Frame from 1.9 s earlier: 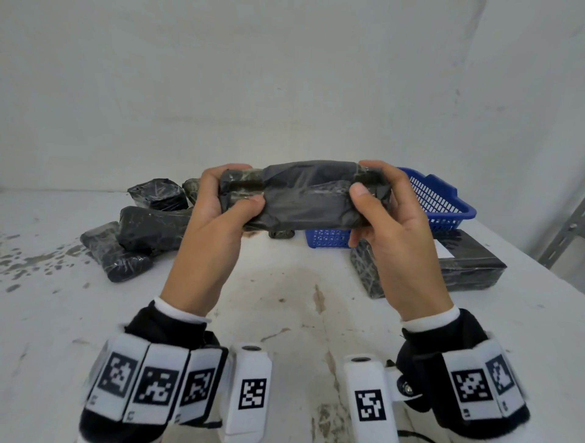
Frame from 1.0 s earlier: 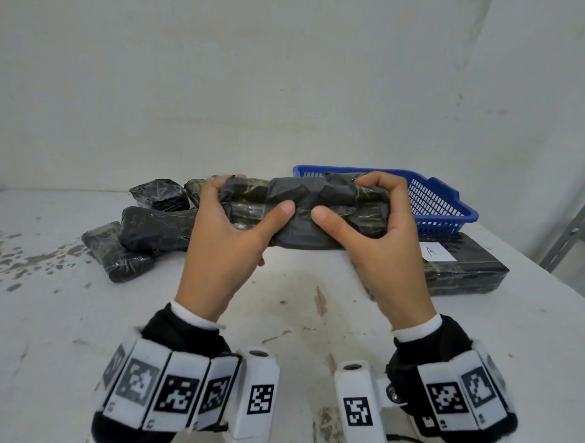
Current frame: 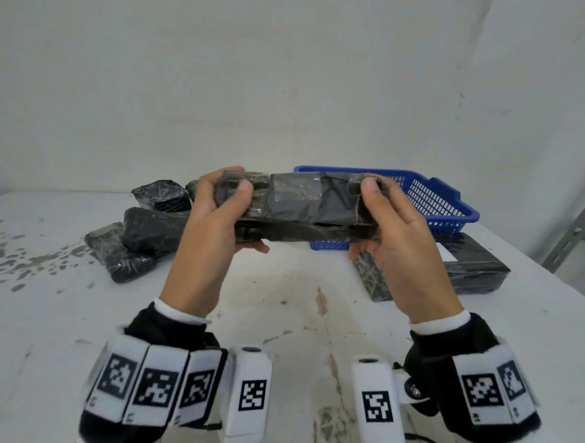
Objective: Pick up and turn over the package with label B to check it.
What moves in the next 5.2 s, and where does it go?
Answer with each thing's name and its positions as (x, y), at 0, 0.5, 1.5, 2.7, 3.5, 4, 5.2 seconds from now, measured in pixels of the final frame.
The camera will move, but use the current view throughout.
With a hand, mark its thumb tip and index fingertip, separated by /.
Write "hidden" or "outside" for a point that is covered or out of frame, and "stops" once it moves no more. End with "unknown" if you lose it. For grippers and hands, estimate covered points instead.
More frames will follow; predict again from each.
long black wrapped package labeled B: (300, 206) (306, 210) (299, 203) (301, 208) (302, 201) (302, 213) (313, 205)
left hand: (247, 182)/(249, 170) (278, 194)/(256, 177) (268, 176)/(245, 164) (291, 202)/(246, 172) (255, 173)/(248, 169) (267, 186)/(254, 179) (314, 228)/(306, 171)
right hand: (368, 187)/(351, 186) (351, 192)/(346, 193) (358, 192)/(368, 159) (324, 213)/(363, 170) (365, 185)/(360, 162) (334, 205)/(340, 205) (322, 212)/(323, 175)

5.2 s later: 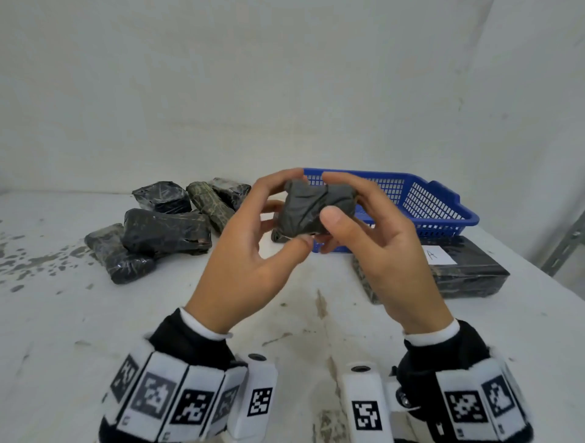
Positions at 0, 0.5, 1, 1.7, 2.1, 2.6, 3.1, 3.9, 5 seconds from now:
long black wrapped package labeled B: (314, 208) (318, 215) (307, 198) (304, 214) (302, 213) (308, 201) (309, 211) (300, 200) (314, 225)
left hand: (315, 231)/(307, 174) (299, 196)/(306, 193) (296, 220)/(278, 173) (311, 211)/(273, 174) (304, 203)/(288, 172) (293, 204)/(301, 182) (303, 203)/(303, 189) (291, 207)/(284, 187) (305, 209)/(307, 183)
right hand: (323, 215)/(324, 179) (322, 220)/(322, 200) (308, 234)/(334, 165) (315, 214)/(312, 190) (318, 215)/(314, 190) (324, 211)/(315, 196) (324, 212)/(318, 198) (316, 227)/(337, 169) (340, 207)/(327, 190)

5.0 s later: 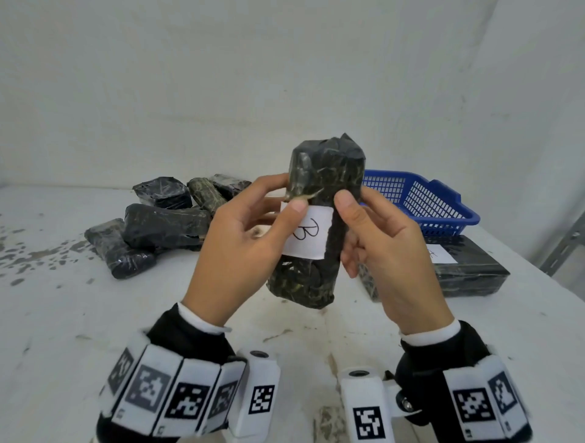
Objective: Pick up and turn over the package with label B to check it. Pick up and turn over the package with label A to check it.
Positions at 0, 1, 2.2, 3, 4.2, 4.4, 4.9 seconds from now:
long black wrapped package labeled B: (317, 221) (288, 177) (296, 207) (299, 213) (408, 183) (403, 185) (402, 197)
left hand: (309, 204)/(311, 179) (252, 176)/(222, 157) (279, 196)/(243, 168) (278, 196)/(240, 176) (314, 193)/(297, 181) stops
right hand: (344, 204)/(330, 186) (346, 204)/(351, 168) (354, 200)/(355, 186) (336, 217)/(347, 168) (425, 190)/(417, 184) (421, 194)/(408, 192) (423, 211)/(414, 208)

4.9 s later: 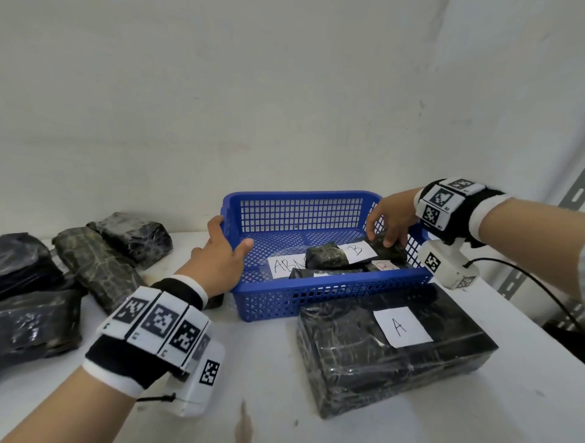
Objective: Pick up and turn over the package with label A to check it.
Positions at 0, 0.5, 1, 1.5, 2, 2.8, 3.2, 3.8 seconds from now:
long black wrapped package labeled B: (355, 254) (364, 274) stops
small black wrapped package labeled A: (204, 293) (204, 293) (207, 275) (182, 279) (182, 333) (168, 371) (169, 380) (158, 384)
left hand: (247, 238)/(220, 219) (210, 231)/(206, 226) (224, 290)/(188, 269) (179, 303)/(141, 254) (123, 371)/(122, 295) (127, 392)/(124, 314) (116, 378)/(119, 315) (100, 428)/(120, 331)
right hand: (385, 246)/(374, 241) (384, 241)/(371, 228) (323, 241)/(320, 248) (248, 261)/(248, 229) (221, 337)/(210, 267) (190, 387)/(196, 316) (197, 375)/(194, 327) (207, 371)/(205, 301)

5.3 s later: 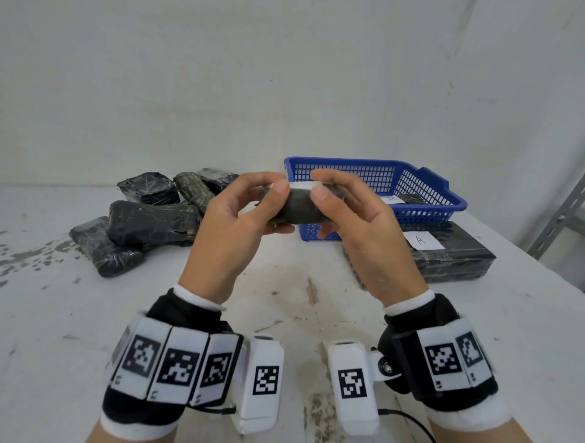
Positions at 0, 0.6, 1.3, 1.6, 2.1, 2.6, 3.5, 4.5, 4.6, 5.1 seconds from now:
left hand: (295, 179)/(292, 180) (286, 191)/(286, 171) (283, 179)/(286, 186) (292, 188)/(283, 190) (286, 189)/(287, 192) (284, 190)/(282, 179) (290, 184)/(291, 175) (286, 191)/(282, 165) (284, 192)/(281, 174) (281, 191)/(284, 184)
right hand: (319, 193)/(311, 179) (313, 198)/(314, 171) (327, 187)/(320, 163) (322, 191)/(318, 176) (322, 193)/(314, 193) (309, 196)/(313, 163) (317, 199)/(316, 181) (314, 195)/(316, 168) (314, 198)/(323, 167) (312, 203)/(310, 195)

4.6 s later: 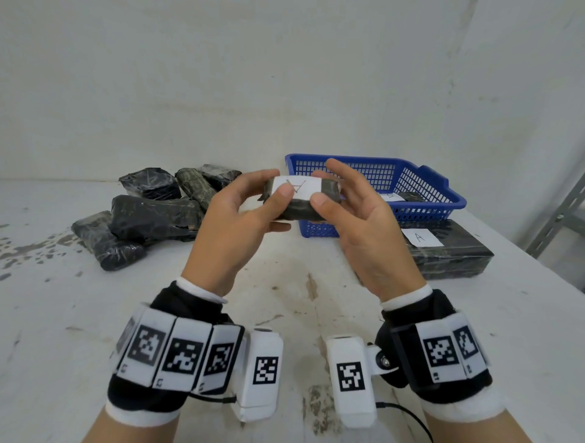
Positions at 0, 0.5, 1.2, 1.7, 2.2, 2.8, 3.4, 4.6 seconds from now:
small black wrapped package labeled A: (301, 197) (295, 207) (298, 197) (302, 193) (302, 203) (295, 207) (301, 212) (302, 203)
left hand: (285, 187)/(283, 170) (283, 186)/(286, 180) (307, 206)/(293, 166) (293, 181)/(295, 175) (291, 195)/(290, 189) (288, 198)/(285, 174) (294, 192)/(285, 163) (309, 181)/(287, 171)
right hand: (315, 194)/(324, 163) (313, 198)/(311, 191) (316, 189)/(303, 179) (309, 194)/(303, 178) (313, 196)/(305, 170) (305, 207)/(311, 174) (313, 196)/(309, 176) (318, 191)/(308, 182)

